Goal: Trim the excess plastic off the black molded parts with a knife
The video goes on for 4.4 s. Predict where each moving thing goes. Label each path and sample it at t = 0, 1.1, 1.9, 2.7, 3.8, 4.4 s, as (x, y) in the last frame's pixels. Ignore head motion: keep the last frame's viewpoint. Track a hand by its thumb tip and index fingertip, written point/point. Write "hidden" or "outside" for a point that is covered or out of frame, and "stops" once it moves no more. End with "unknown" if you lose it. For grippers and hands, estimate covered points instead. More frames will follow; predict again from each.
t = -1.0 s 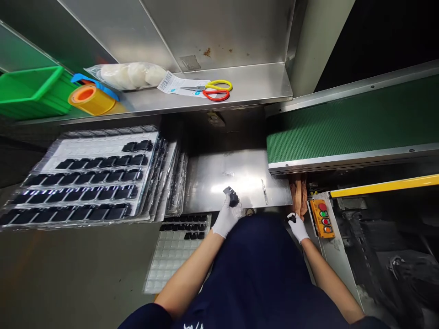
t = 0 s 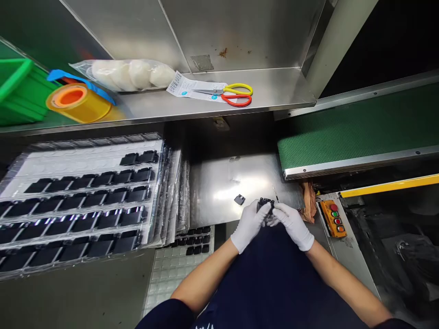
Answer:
black molded plastic connector housing: (265, 206) (252, 228) (239, 228) (250, 231) stops
left hand: (269, 202)/(266, 210) (261, 240)/(260, 244) (244, 233)/(247, 244) (248, 231)/(243, 240) (249, 219)/(247, 230) (244, 217)/(236, 235)
right hand: (273, 209)/(271, 209) (254, 233)/(262, 241) (255, 230)/(276, 246) (241, 244)/(242, 226) (263, 227)/(248, 227) (255, 224)/(248, 217)

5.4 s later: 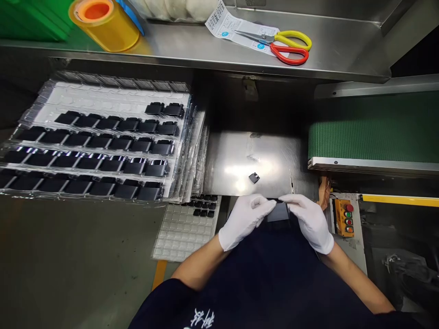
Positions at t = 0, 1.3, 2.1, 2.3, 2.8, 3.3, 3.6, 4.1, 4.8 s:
black molded plastic connector housing: (278, 213) (274, 206) (275, 199) (279, 211) (285, 215) (283, 215) (281, 211) (278, 211) (290, 217)
left hand: (278, 200)/(263, 216) (281, 223)/(273, 224) (282, 209)/(274, 211) (279, 209)/(271, 216) (275, 209)/(272, 214) (276, 201)/(273, 211) (278, 196)/(267, 213) (272, 189)/(269, 212) (284, 197)/(268, 217)
right hand: (289, 204)/(278, 202) (274, 230)/(284, 231) (277, 210)/(278, 209) (273, 222)/(273, 203) (278, 225)/(279, 210) (288, 212)/(281, 210) (287, 208)/(284, 196) (287, 208)/(280, 198) (292, 213)/(287, 211)

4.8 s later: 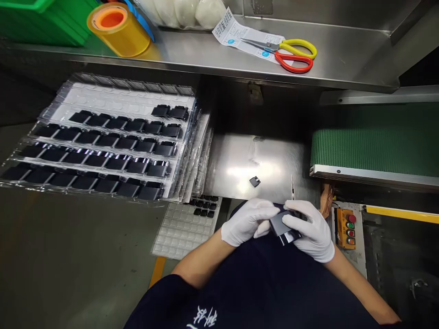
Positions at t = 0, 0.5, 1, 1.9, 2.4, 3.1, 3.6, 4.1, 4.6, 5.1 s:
black molded plastic connector housing: (285, 228) (284, 224) (310, 230) (367, 243) (382, 259) (357, 264) (343, 235) (348, 248) (347, 241) (323, 215)
left hand: (280, 206)/(263, 226) (284, 216)/(271, 224) (303, 213)/(302, 225) (370, 231)/(349, 246) (384, 243)/(360, 255) (357, 240)/(340, 254) (328, 230)/(327, 225) (342, 236)/(345, 227) (368, 272)/(358, 230) (316, 210)/(316, 208)
right hand: (288, 223)/(283, 221) (296, 218)/(284, 211) (318, 221)/(308, 218) (370, 223)/(359, 233) (385, 252)/(374, 246) (358, 254)/(358, 254) (331, 246)/(331, 232) (367, 261)/(332, 243) (353, 245)/(328, 237) (322, 217)/(313, 207)

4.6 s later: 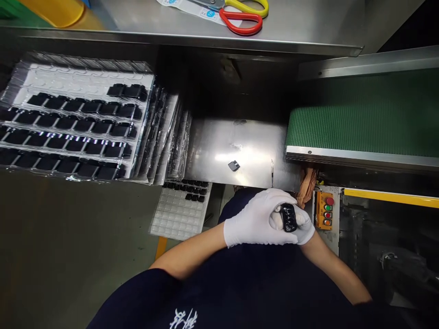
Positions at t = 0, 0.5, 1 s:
black molded plastic connector housing: (289, 218) (274, 194) (229, 190)
left hand: (300, 245)/(299, 206) (263, 188)/(265, 186) (221, 181)/(222, 194)
right hand: (293, 220)/(276, 214) (274, 195)/(272, 187) (229, 197)/(226, 190)

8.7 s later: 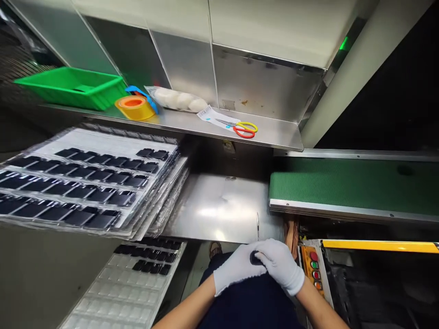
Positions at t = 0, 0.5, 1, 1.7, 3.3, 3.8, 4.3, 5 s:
black molded plastic connector housing: (257, 258) (218, 245) (227, 245) (261, 285) (255, 300) (255, 295) (254, 300) (252, 301)
white-handled trimming knife: (258, 226) (257, 224) (255, 221) (274, 262) (271, 274) (272, 276) (268, 280) (263, 279)
left hand: (264, 270)/(272, 254) (230, 254)/(231, 245) (241, 261)/(246, 246) (275, 316)/(282, 305) outside/(274, 327) outside/(271, 321) outside/(269, 325) outside

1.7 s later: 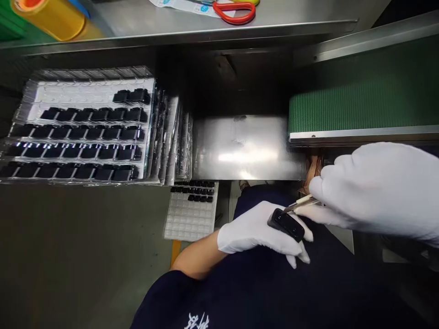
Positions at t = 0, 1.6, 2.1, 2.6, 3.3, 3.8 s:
black molded plastic connector housing: (286, 225) (280, 236) (278, 232) (278, 234) (276, 237) (276, 239)
white-handled trimming knife: (302, 202) (297, 213) (298, 216) (294, 220) (288, 218) (288, 221)
left hand: (305, 259)/(313, 242) (296, 280)/(301, 257) (296, 273)/(298, 253) (292, 280)/(296, 254) (290, 285)/(296, 259) (290, 294)/(300, 260)
right hand: (310, 193)/(343, 199) (311, 202)/(340, 207) (314, 197)/(321, 200) (317, 195)/(333, 207) (312, 196)/(328, 210) (305, 210)/(331, 214)

